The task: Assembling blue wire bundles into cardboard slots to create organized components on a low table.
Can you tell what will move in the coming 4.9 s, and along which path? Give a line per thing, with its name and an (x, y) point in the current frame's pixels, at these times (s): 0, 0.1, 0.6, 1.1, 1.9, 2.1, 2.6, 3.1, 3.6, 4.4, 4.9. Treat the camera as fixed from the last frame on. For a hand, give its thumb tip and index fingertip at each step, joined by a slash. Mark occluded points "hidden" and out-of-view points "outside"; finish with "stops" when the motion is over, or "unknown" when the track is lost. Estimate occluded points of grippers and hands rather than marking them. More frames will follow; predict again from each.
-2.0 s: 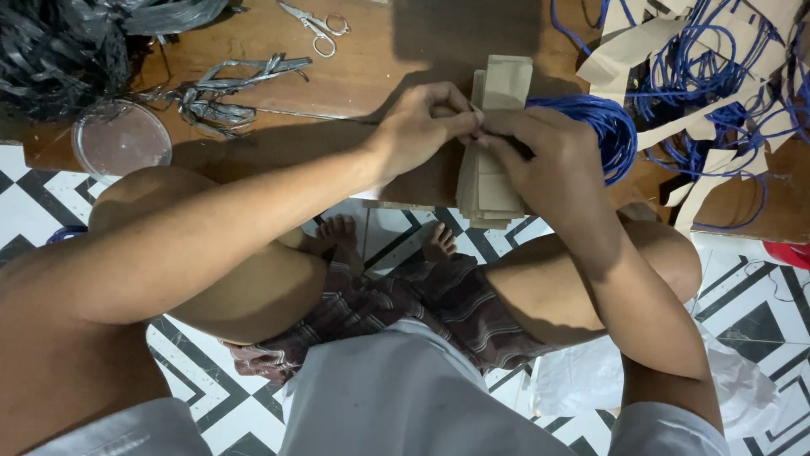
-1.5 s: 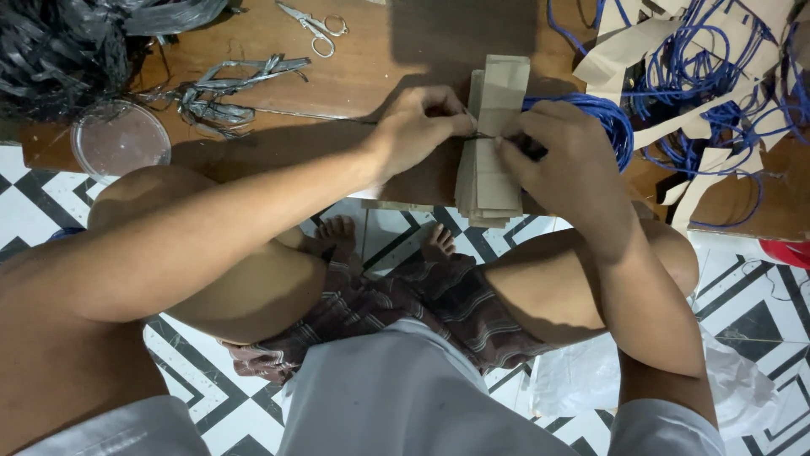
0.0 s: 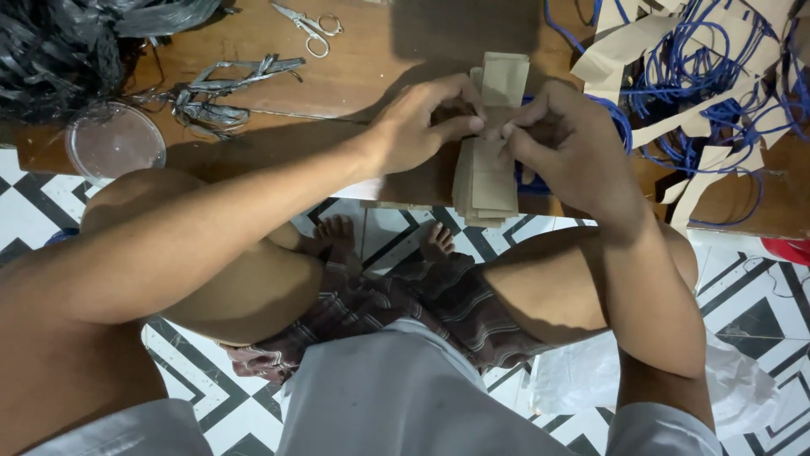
tied bundle of cardboard strips with blue loops: (513, 139) (513, 139) (513, 139) (513, 139) (526, 141) (528, 136) (499, 44) (480, 49) (494, 48) (473, 80) (472, 48)
left hand: (474, 127)/(478, 117) (474, 130)/(478, 119) (470, 131)/(476, 120) (478, 143)/(478, 114) (490, 120)/(482, 21) (462, 137)/(473, 29) (405, 100)/outside (435, 117)/outside (426, 34)/outside (406, 99)/outside (411, 111)/outside
right hand: (511, 140)/(523, 135) (507, 131)/(523, 132) (518, 137)/(533, 128) (522, 143)/(525, 123) (591, 100)/(582, 66) (575, 83)/(575, 43) (478, 138)/outside (451, 152)/(502, 51) (633, 102)/(593, 16) (539, 120)/(538, 49) (472, 137)/(526, 35)

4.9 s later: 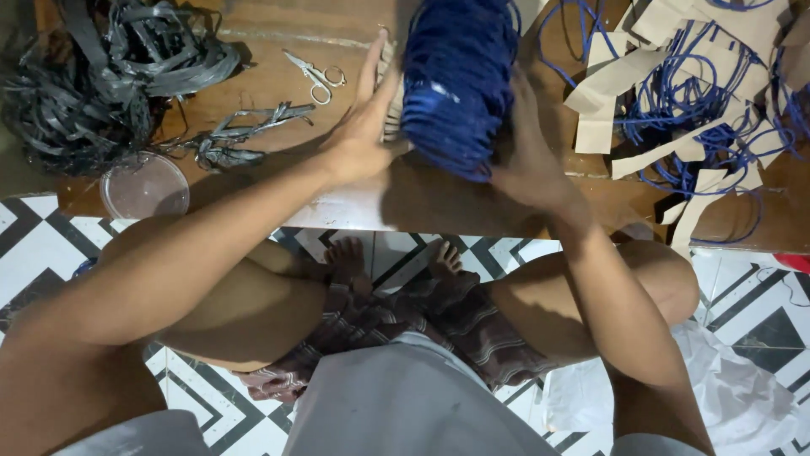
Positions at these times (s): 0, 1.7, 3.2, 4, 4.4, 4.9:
tied bundle of cardboard strips with blue loops: (456, 86) (443, 48) outside outside outside outside
left hand: (406, 146)/(408, 37) (391, 125)/(392, 48) unknown
right hand: (462, 165)/(501, 71) (478, 138)/(490, 78) outside outside outside (633, 63)/(653, 44)

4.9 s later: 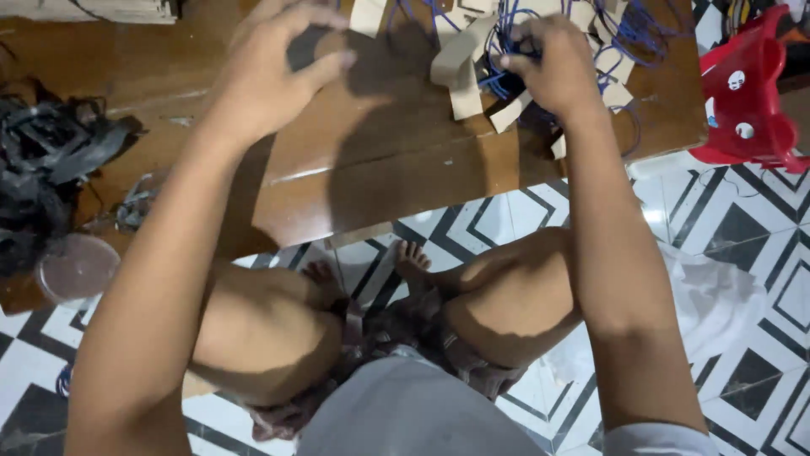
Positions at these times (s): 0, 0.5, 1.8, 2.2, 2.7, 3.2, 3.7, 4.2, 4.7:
loose stack of cardboard strips with blue loops: hidden hidden (395, 31) (344, 23) (373, 18) (351, 14) (274, 42) (303, 65) (282, 59)
cardboard strip with blue cord loop: (458, 70) (443, 64) (390, 87) (396, 119) (396, 119) (396, 119) (396, 119) (381, 102) (412, 61)
left hand: (341, 63)/(341, 25) (432, 93)/(425, 74) (377, 53)/(379, 33) (335, 25)/(340, 22) (365, 25)/(365, 12) (374, 44)/(355, 5) outside (302, 1)/outside outside
right hand: (509, 59)/(522, 39) (491, 75)/(486, 41) (439, 51)/(431, 28) (470, 61)/(434, 23) (393, 48)/(387, 26) (396, 68)/(389, 46) (419, 63)/(423, 40) (428, 95)/(421, 58) (463, 27)/(456, 15)

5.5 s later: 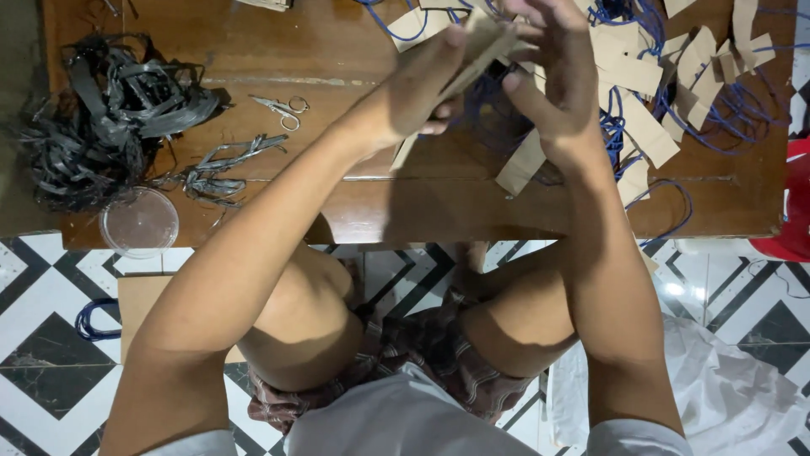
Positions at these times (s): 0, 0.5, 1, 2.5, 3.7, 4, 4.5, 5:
loose stack of cardboard strips with blue loops: (462, 73) (492, 37) (490, 52) (449, 126) (366, 68) (383, 75) (420, 93) (473, 101)
cardboard strip with blue cord loop: (475, 66) (491, 32) (493, 49) (454, 128) hidden hidden hidden hidden
cardboard strip with blue cord loop: hidden hidden hidden hidden (501, 50) (517, 92) (433, 92) hidden
left hand: (455, 37)/(489, 60) (436, 41)/(449, 22) (422, 30)/(452, 25) (471, 128)/(481, 109) outside/(390, 19) (384, 7)/(423, 11) (452, 54)/(479, 27) (494, 129)/(499, 78)
right hand: (500, 85)/(523, 5) (552, 32)/(569, 23) (583, 31)/(570, 31) (488, 78)/(488, 91) (673, 10)/(652, 18) (652, 31)/(646, 33) (575, 40)/(550, 51) (510, 89)/(535, 43)

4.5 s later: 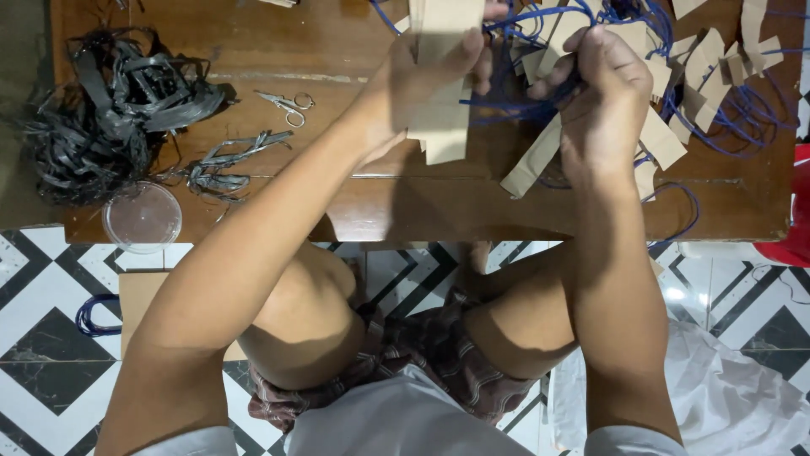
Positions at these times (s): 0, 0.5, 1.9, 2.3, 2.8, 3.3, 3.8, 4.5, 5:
loose stack of cardboard strips with blue loops: (437, 82) (490, 94) (473, 109) (476, 108) (494, 83) (469, 86) (480, 79) (418, 53) (402, 45)
left hand: (474, 43)/(501, 15) (511, 123)/(517, 70) (494, 81)/(512, 119) (502, 96)/(515, 61) (473, 125)/(501, 111) (501, 105)/(493, 117) (514, 93)/(514, 105) (442, 11)/(441, 62) outside/(422, 36)
right hand: (599, 33)/(572, 44) (530, 82)/(561, 34) (530, 81)/(542, 66) (537, 76)/(545, 70) (500, 87)/(544, 16) (505, 93)/(543, 15) (560, 68)/(539, 38) (519, 92)/(521, 65) (524, 85)/(522, 76)

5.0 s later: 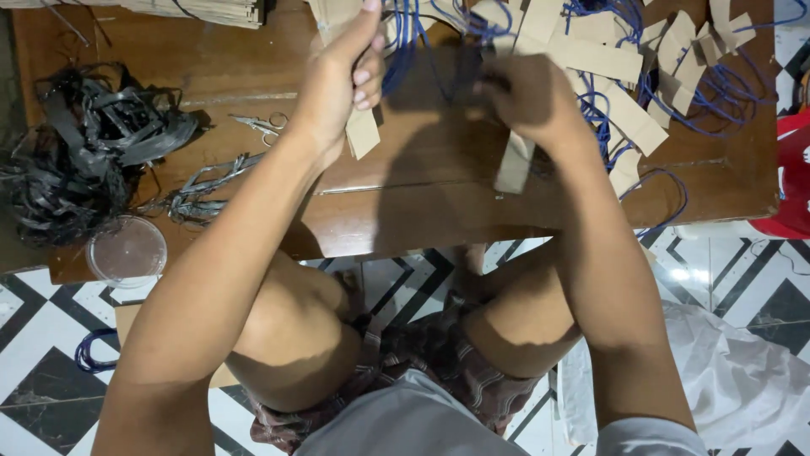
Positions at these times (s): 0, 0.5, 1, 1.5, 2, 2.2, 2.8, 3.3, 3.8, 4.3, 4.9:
loose stack of cardboard strips with blue loops: (361, 63) (350, 69) (388, 69) (350, 40) (334, 63) (350, 63) (382, 86) (447, 75) (446, 107) (461, 80) (448, 67)
cardboard strip with blue cord loop: hidden (466, 72) (445, 86) (430, 119) (432, 85) (406, 90) (404, 95) hidden hidden hidden hidden
cardboard strip with blue cord loop: hidden hidden (535, 100) (496, 168) (604, 101) (584, 111) hidden hidden hidden hidden hidden
left hand: (370, 7)/(380, 53) (358, 13)/(395, 16) (438, 88)/(422, 84) (376, 26)/(368, 14) (354, 11)/outside (353, 14)/outside (435, 72)/(436, 71) (460, 119)/(468, 54) (471, 149)/(464, 162) (442, 126)/(456, 69) (392, 34)/(398, 12)
right hand: (489, 91)/(486, 82) (620, 3)/(602, 6) (590, 25)/(571, 27) (558, 44)/(544, 50) (584, 21)/(567, 20) (555, 32)/(535, 31) (513, 42)/(504, 20) (429, 122)/(471, 35) (463, 112)/(467, 45) (545, 32)/(545, 20) (511, 45)/(518, 15)

